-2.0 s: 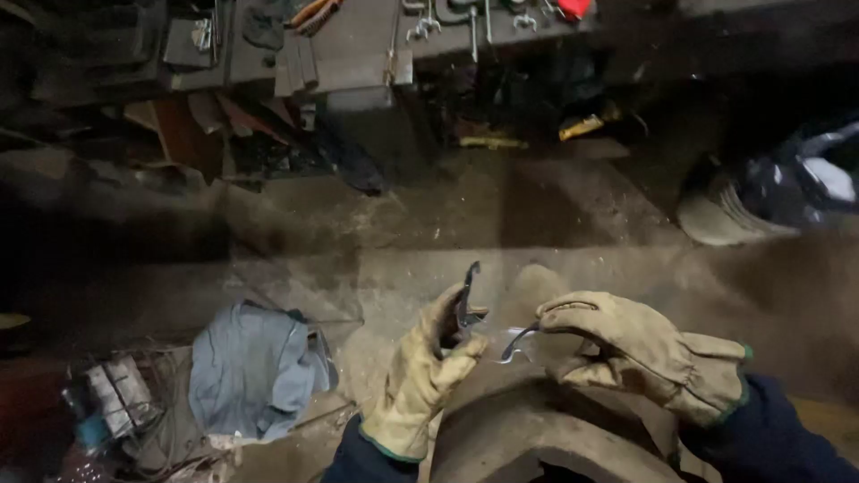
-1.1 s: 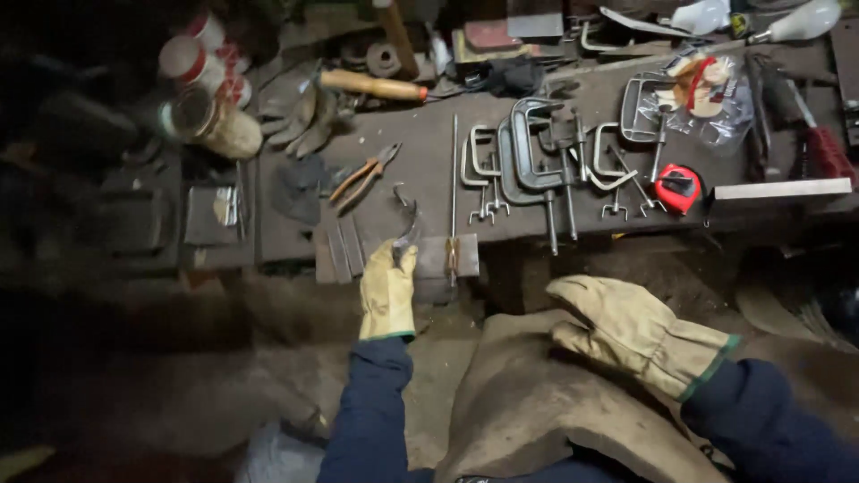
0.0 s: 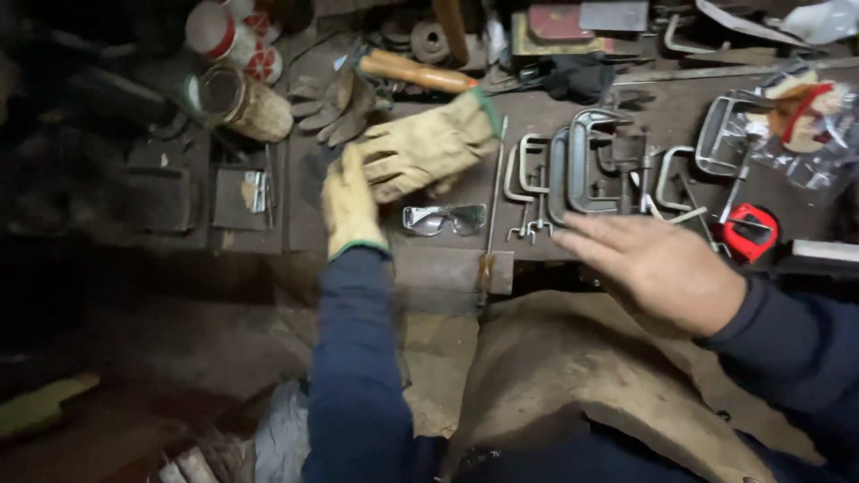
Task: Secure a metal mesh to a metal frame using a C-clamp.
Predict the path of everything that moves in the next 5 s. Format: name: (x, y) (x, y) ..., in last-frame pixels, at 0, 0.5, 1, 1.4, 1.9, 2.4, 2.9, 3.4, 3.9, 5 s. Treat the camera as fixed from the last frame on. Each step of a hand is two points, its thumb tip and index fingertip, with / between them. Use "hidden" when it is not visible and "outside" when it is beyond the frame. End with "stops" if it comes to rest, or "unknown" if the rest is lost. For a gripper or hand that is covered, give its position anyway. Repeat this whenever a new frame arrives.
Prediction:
dark steel C-clamp: (726, 138) (726, 138) (726, 138) (719, 141) (624, 205) outside outside outside outside outside
yellow leather work glove: (427, 145) (442, 134) (442, 134) (442, 134) (442, 134) hidden hidden hidden hidden hidden
yellow leather work glove: (352, 208) (429, 345) (411, 169) (411, 169) (411, 169) hidden hidden hidden hidden hidden
left hand: (349, 148)/(354, 159) (487, 345)/(527, 296) (435, 281)/(435, 275) (486, 260)/(566, 228) (564, 396)/(559, 362) outside outside outside outside outside
right hand: (614, 265)/(562, 230) (498, 309)/(540, 288) (568, 248)/(589, 242) (710, 193)/(725, 172) (667, 257)/(660, 244) outside outside outside outside outside

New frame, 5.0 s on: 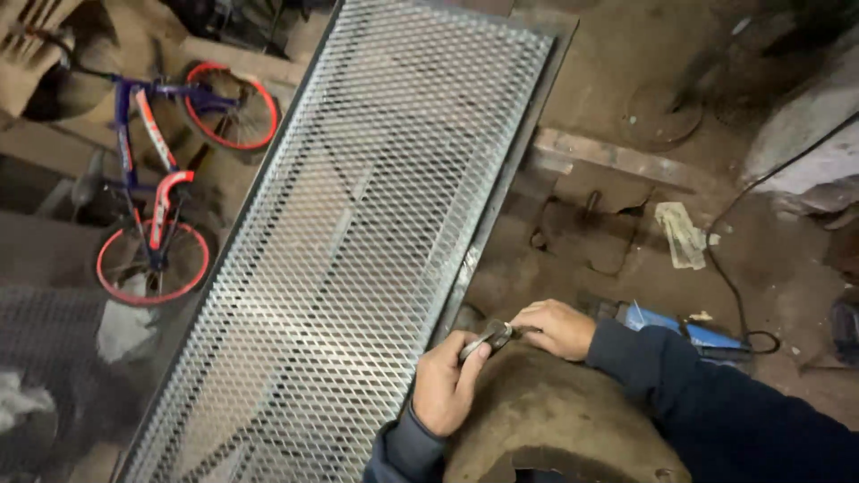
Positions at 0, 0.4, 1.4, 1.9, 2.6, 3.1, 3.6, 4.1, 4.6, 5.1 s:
dark steel C-clamp: (489, 339) (473, 263) (456, 376) (447, 423) (464, 425) (475, 429) (510, 438) (515, 435) (474, 400) (480, 250)
left hand: (485, 345)/(479, 347) (469, 277)/(465, 277) (483, 388)/(469, 400) (480, 424)/(466, 427) (497, 432)/(488, 448) (508, 436)/(496, 448) (542, 449)/(530, 465) (548, 444)/(536, 457) (502, 409)/(498, 432) (493, 249)/(497, 274)
right hand: (527, 340)/(510, 328) (515, 281)/(504, 270) (485, 191)/(485, 103) (478, 141)/(497, 72) (393, 130)/(373, 63) (361, 131)/(341, 62) (368, 77)/(324, 38) (364, 75)/(314, 24) (465, 224)/(448, 203) outside

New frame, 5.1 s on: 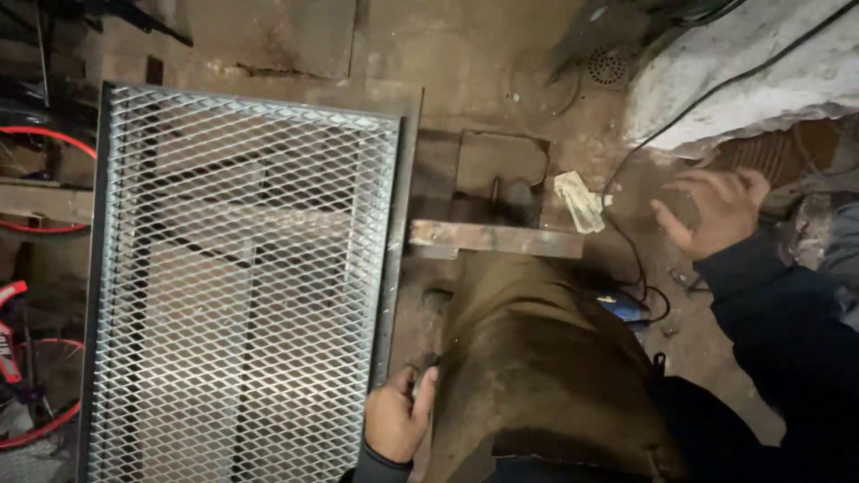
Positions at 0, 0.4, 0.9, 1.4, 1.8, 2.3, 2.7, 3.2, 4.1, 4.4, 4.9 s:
dark steel C-clamp: (421, 377) (438, 265) (531, 177) (559, 152) (534, 144) (539, 140) (482, 190) (408, 158) (299, 113) (314, 92) (297, 136)
left hand: (431, 373)/(415, 396) (448, 271)/(430, 291) (538, 186)/(518, 200) (563, 153)/(549, 162) (522, 142)/(521, 155) (537, 152)/(529, 164) (500, 175)/(494, 191) (411, 139)/(412, 156) (291, 95)/(300, 108) (312, 142)/(318, 128) (321, 170)/(316, 150)
right hand: (660, 205)/(675, 192) (663, 159)/(676, 148) (591, 174)/(574, 147) (584, 143)/(574, 136) (564, 146)/(556, 127) (562, 130)/(551, 126) (489, 192)/(479, 181) (419, 159)/(408, 153) (306, 99)/(286, 119) (283, 84)/(295, 112) (288, 121)/(292, 154)

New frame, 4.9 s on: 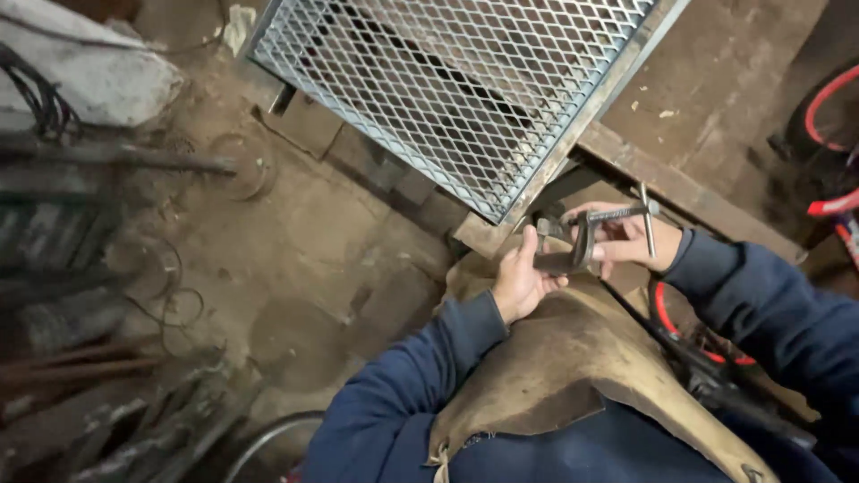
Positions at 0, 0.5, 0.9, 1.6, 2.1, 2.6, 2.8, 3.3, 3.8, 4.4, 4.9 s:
dark steel C-clamp: (577, 250) (595, 162) (574, 150) (577, 160) stops
left hand: (526, 228)/(547, 248) (570, 186)/(596, 199) (572, 176)/(603, 195) (577, 184)/(592, 191) (577, 182)/(590, 194) (576, 185)/(590, 195) (578, 185)/(593, 189) stops
right hand: (597, 257)/(569, 221) (553, 142)/(564, 154) (519, 140)/(546, 128) (534, 132)/(520, 106) (533, 137)/(531, 109) (552, 82)/(569, 47) (538, 76)/(540, 73) (533, 119)/(506, 108) (545, 107)/(548, 74) (526, 107)/(540, 73) (550, 118)/(532, 129)

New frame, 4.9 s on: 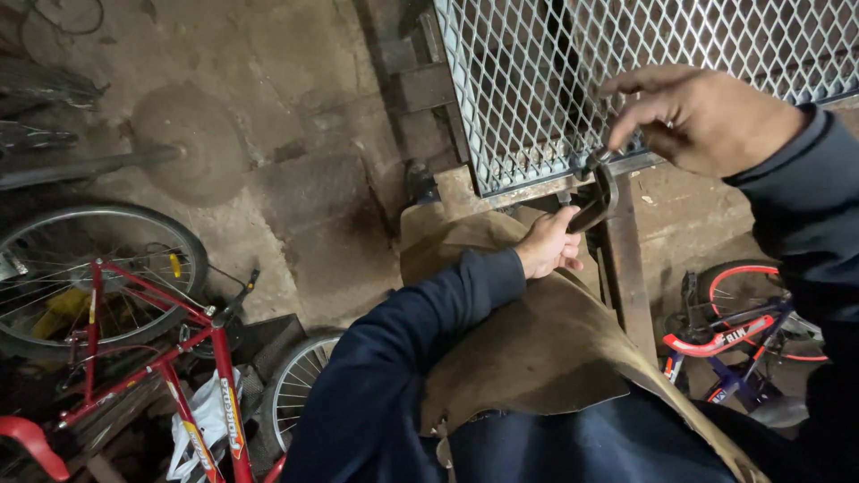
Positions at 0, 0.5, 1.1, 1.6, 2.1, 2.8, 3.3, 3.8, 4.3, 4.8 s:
dark steel C-clamp: (604, 188) (605, 188) (596, 183) (592, 183) (595, 185) (596, 185) (589, 185) (576, 177) (584, 165) (595, 167)
left hand: (576, 208)/(582, 223) (576, 207)/(584, 219) (575, 202)/(579, 222) (572, 202)/(573, 224) (573, 203)/(577, 225) (571, 201)/(582, 223) (571, 201)/(577, 219) (555, 195)/(565, 205) (578, 206)/(561, 198) (580, 189)/(562, 191)
right hand: (639, 134)/(614, 130) (642, 122)/(625, 110) (605, 106)/(648, 90) (650, 98)/(635, 106) (639, 108)/(622, 89) (599, 98)/(630, 80) (629, 153)/(604, 148) (605, 132)/(598, 106) (616, 123)/(601, 116) (653, 139)/(623, 134)

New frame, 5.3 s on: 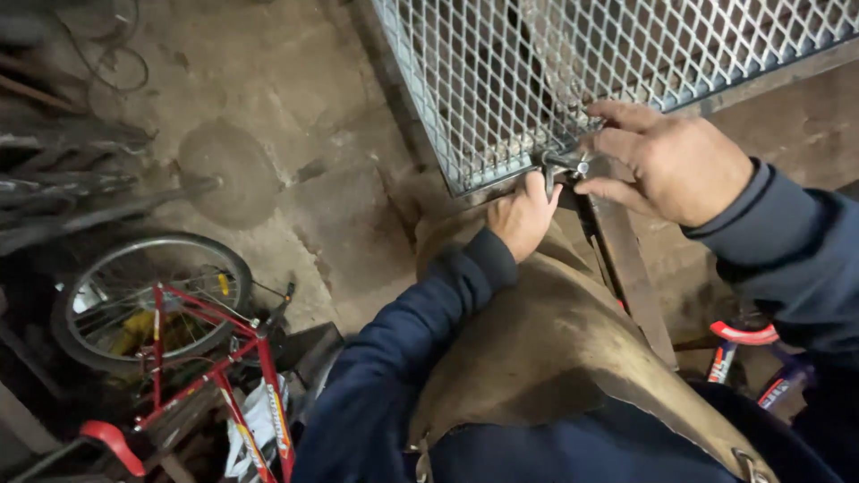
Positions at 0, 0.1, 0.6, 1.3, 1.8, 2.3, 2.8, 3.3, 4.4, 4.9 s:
dark steel C-clamp: (550, 172) (548, 172) (541, 175) (547, 174) (546, 172) (544, 170) (541, 170) (532, 169) stops
left hand: (561, 189)/(537, 183) (561, 191)/(536, 184) (559, 203)/(553, 186) (567, 208)/(557, 185) (569, 203)/(558, 191) (568, 203)/(559, 187) (569, 203)/(558, 185) (565, 202)/(556, 173) (570, 203)/(553, 195) (565, 202)/(554, 189)
right hand: (586, 192)/(589, 139) (566, 195)/(584, 145) (558, 182)/(547, 116) (573, 217)/(567, 194) (569, 185)/(573, 160) (575, 183)/(595, 141) (562, 183)/(581, 161) (560, 166)/(520, 141) (548, 174)/(514, 128) (542, 189)/(512, 159)

